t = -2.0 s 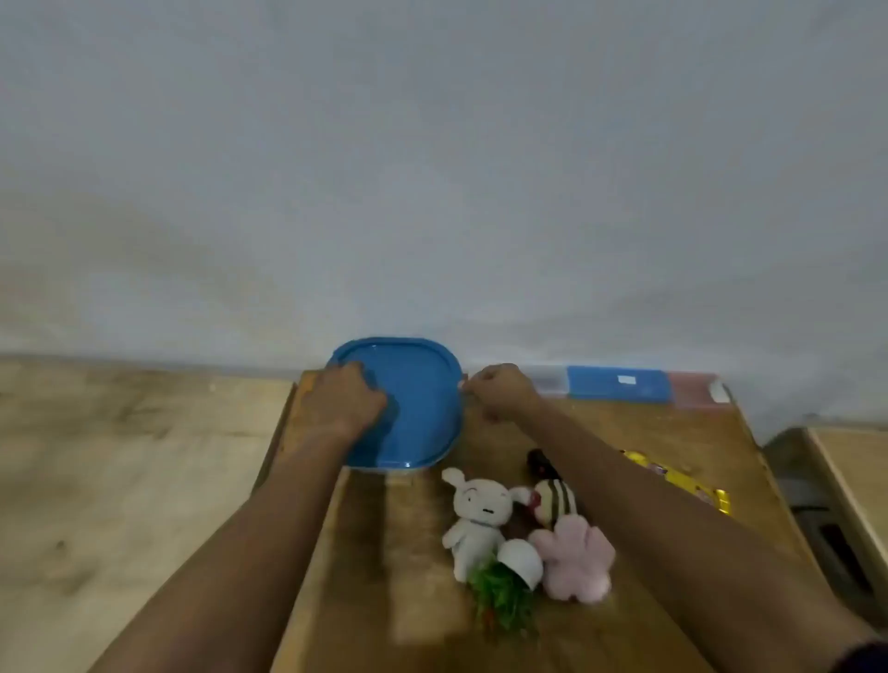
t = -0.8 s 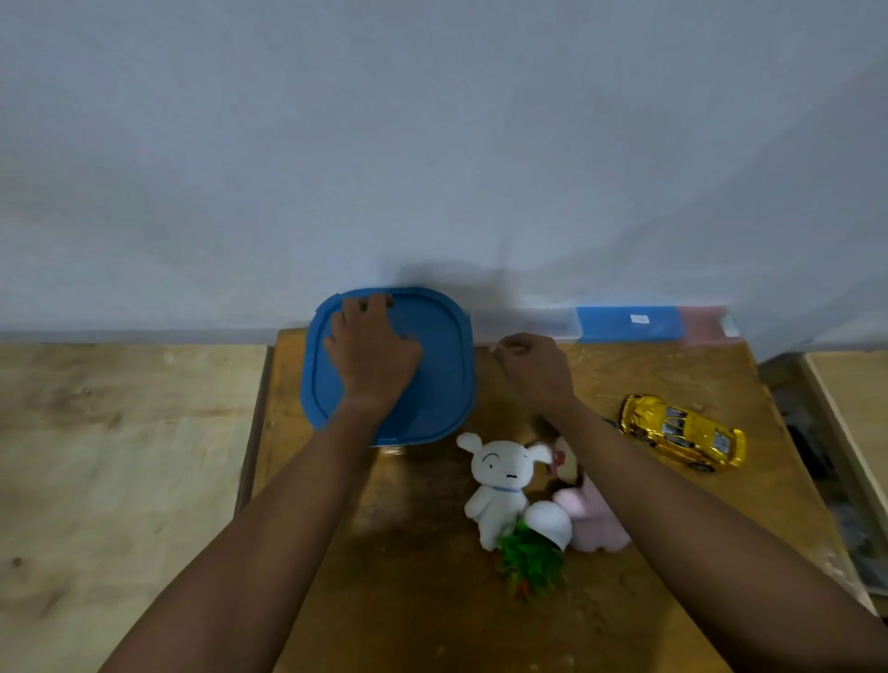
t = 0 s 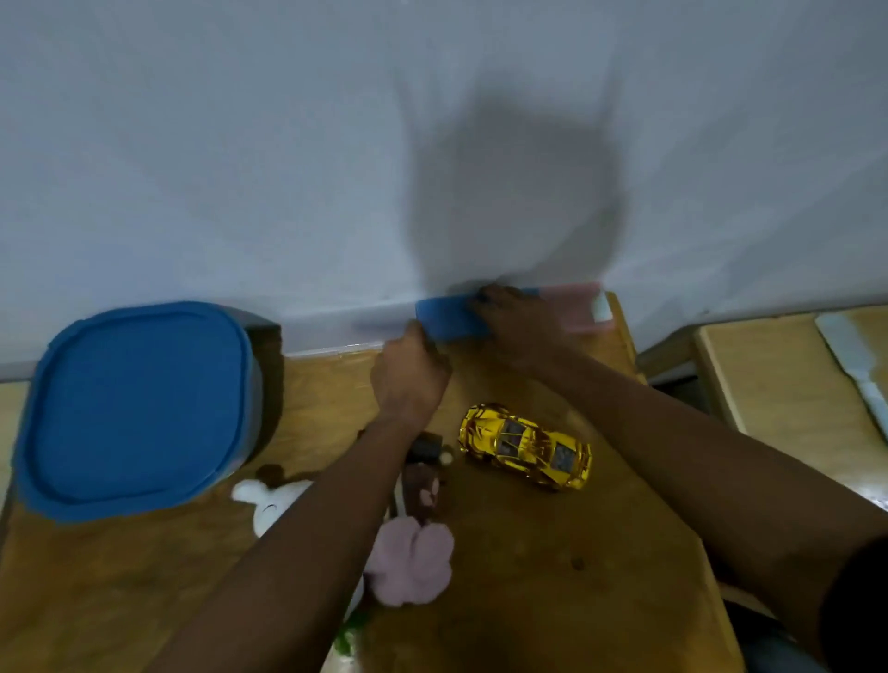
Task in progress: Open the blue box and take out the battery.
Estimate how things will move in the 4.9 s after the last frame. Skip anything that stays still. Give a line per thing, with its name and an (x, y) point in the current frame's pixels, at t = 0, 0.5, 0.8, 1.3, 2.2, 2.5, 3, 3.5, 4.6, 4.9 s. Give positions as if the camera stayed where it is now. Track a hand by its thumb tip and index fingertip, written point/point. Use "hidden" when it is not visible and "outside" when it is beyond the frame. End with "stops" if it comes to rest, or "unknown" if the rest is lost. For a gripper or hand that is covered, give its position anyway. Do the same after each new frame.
bunch of blue and white batteries: hidden hidden (506, 322) (506, 322) (497, 322) (495, 330) (489, 331) (487, 330) (510, 376) (512, 369)
left hand: (441, 356)/(426, 346) (447, 348)/(421, 333) (445, 349)/(424, 324) (430, 349)/(431, 347) stops
right hand: (493, 345)/(481, 310) (496, 345)/(484, 323) (494, 306)/(496, 304) (531, 327)/(520, 326) (514, 324)/(509, 324) (509, 327)/(512, 329) (487, 335)/(488, 324) (489, 332)/(481, 318) (510, 382)/(505, 358) (530, 331)/(532, 318)

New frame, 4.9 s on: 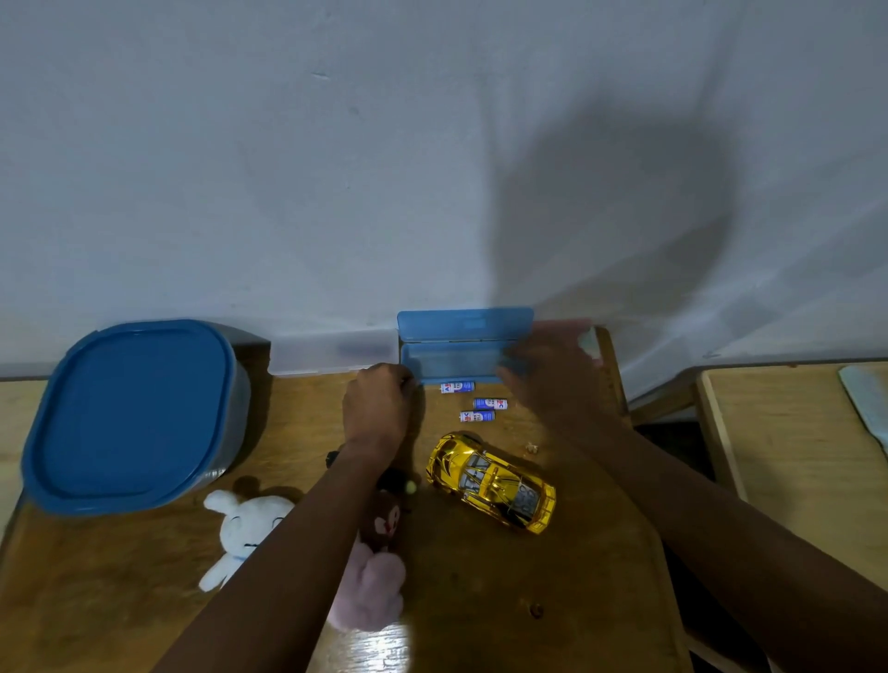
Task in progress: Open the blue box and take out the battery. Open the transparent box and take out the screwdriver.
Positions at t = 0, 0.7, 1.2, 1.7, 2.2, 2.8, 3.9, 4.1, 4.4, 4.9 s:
transparent hinged box: (333, 352) (333, 352) (333, 352) (338, 351) (322, 355) (324, 369) (315, 369) (311, 372) (315, 376) (318, 375)
left hand: (409, 374)/(407, 377) (413, 386)/(397, 370) (412, 362)/(411, 341) (345, 381)/(312, 344) (321, 390)/(266, 350) (325, 394)/(268, 363) (317, 394)/(258, 370) (309, 395)/(264, 376) (328, 395)/(247, 360) (324, 382)/(253, 366)
right hand: (502, 367)/(507, 353) (511, 384)/(509, 359) (510, 373)/(507, 350) (393, 374)/(389, 347) (338, 383)/(343, 337) (331, 396)/(344, 355) (331, 402)/(348, 371) (327, 403)/(345, 372) (319, 400)/(332, 355) (327, 372)/(325, 356)

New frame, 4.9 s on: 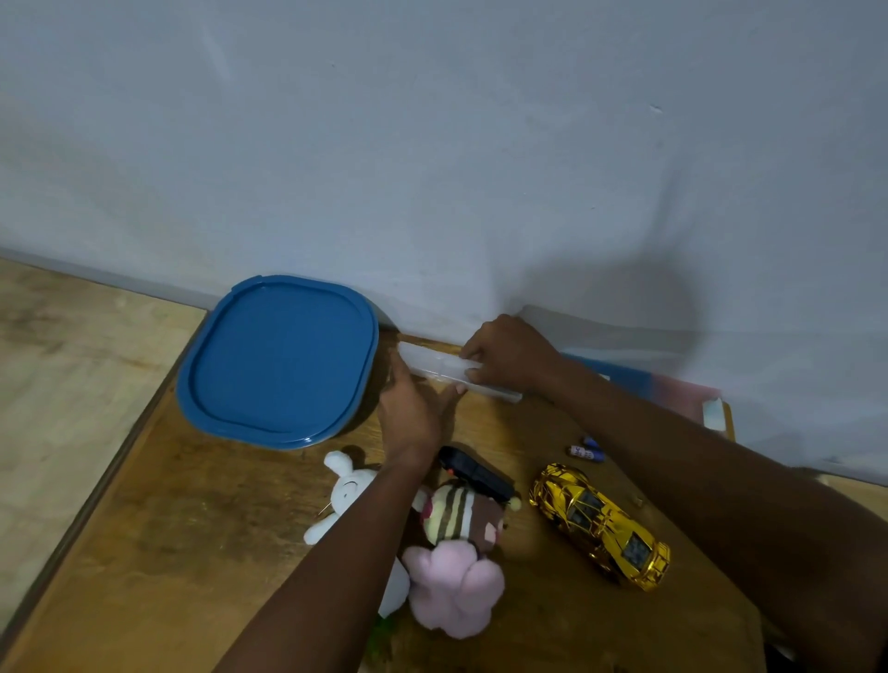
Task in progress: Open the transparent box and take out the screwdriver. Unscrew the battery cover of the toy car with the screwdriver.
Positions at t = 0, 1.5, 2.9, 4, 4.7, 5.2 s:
black-handled screwdriver: hidden (467, 381) (468, 378) (651, 542) outside outside
gold toy car: (599, 525) (599, 525) (599, 525) (593, 546) outside outside
left hand: (460, 379)/(394, 346) (438, 405)/(427, 387) (442, 403)/(436, 385) (599, 527)/(541, 507) (590, 653)/outside outside/(592, 641)
right hand: (464, 370)/(460, 354) (513, 357)/(508, 354) (484, 376)/(487, 378) (641, 548)/(634, 541) outside outside

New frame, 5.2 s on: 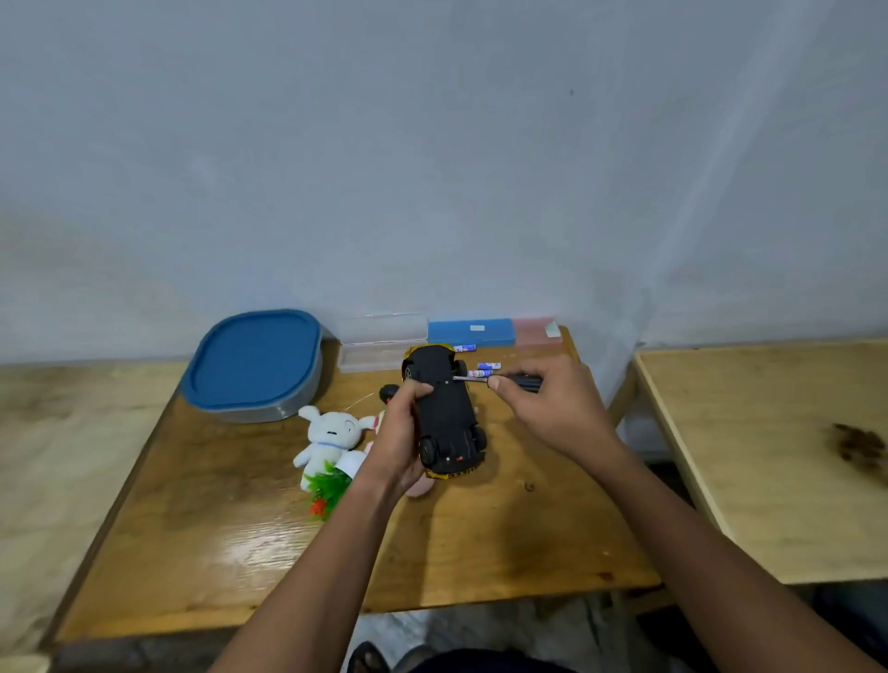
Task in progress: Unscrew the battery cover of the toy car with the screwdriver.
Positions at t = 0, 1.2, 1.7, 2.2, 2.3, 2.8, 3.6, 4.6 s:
black-handled screwdriver: (505, 380) (447, 350) (425, 346) (448, 329) (457, 321) (512, 300) (521, 311) (527, 310)
gold toy car: (444, 411) (411, 378) (400, 385) (423, 383) (431, 379) (484, 366) (496, 370) (498, 369)
left hand: (433, 389)/(454, 389) (414, 357)/(428, 363) (400, 356)/(422, 369) (423, 360)/(439, 370) (430, 356)/(446, 366) (474, 342)/(492, 350) (486, 347)/(502, 349) (487, 345)/(505, 348)
right hand: (493, 375)/(491, 377) (452, 328)/(462, 353) (427, 310)/(438, 293) (450, 305)/(438, 268) (464, 309)/(443, 256) (495, 296)/(482, 254) (522, 308)/(497, 277) (514, 304)/(514, 293)

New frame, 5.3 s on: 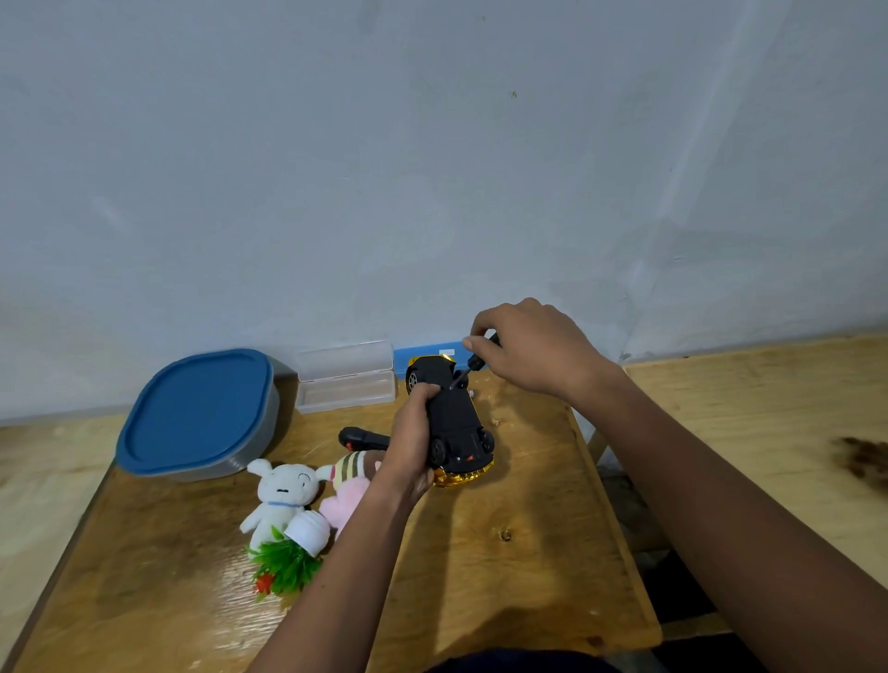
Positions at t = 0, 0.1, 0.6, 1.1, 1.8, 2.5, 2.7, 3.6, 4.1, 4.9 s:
black-handled screwdriver: (476, 361) (476, 361) (478, 367) (484, 371) (485, 373) (499, 374) (492, 388) (496, 397) (554, 478) (565, 481)
gold toy car: (450, 419) (450, 419) (449, 422) (454, 424) (453, 426) (452, 421) (459, 425) (471, 435) (470, 502) (469, 506)
left hand: (439, 389)/(462, 391) (440, 388)/(463, 392) (442, 392)/(460, 397) (446, 395)/(467, 398) (443, 396)/(462, 399) (440, 394)/(464, 396) (447, 399)/(473, 398) (462, 408)/(482, 410) (463, 474)/(469, 475) (461, 480)/(469, 478)
right hand: (466, 334)/(472, 342) (470, 346)/(472, 355) (473, 349)/(484, 365) (473, 349)/(488, 370) (487, 378)/(474, 372) (502, 387)/(496, 370) (475, 404)/(473, 393) (483, 402)/(483, 410) (546, 481)/(544, 494) (556, 493)/(559, 487)

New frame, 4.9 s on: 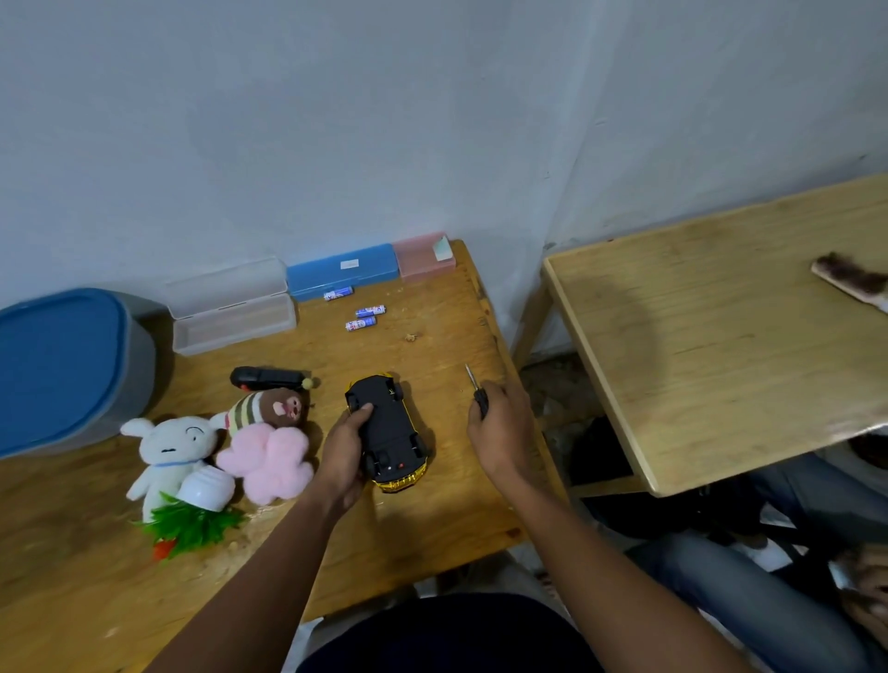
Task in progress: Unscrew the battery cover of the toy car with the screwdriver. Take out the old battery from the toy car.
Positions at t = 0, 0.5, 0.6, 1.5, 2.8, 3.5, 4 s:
black-handled screwdriver: (480, 395) (476, 401) (475, 402) (466, 413) stops
gold toy car: (386, 432) (384, 426) (380, 423) (360, 407) (356, 429) (365, 407) (371, 403)
black battery cover: (387, 430) (387, 430) (387, 430) (375, 398) hidden hidden hidden
blue and white battery: hidden hidden hidden (318, 421) (318, 421) (318, 421) (335, 404)
left hand: (373, 408)/(384, 403) (365, 395)/(388, 397) (359, 392)/(389, 393) (336, 369)/(376, 369) (335, 401)/(361, 398) (347, 384)/(349, 367) (340, 376)/(364, 368)
right hand: (476, 404)/(479, 397) (439, 395)/(445, 371) (399, 400)/(403, 375) (381, 404)/(357, 392) (388, 409)/(389, 396) (367, 396)/(379, 378) (373, 396)/(380, 388)

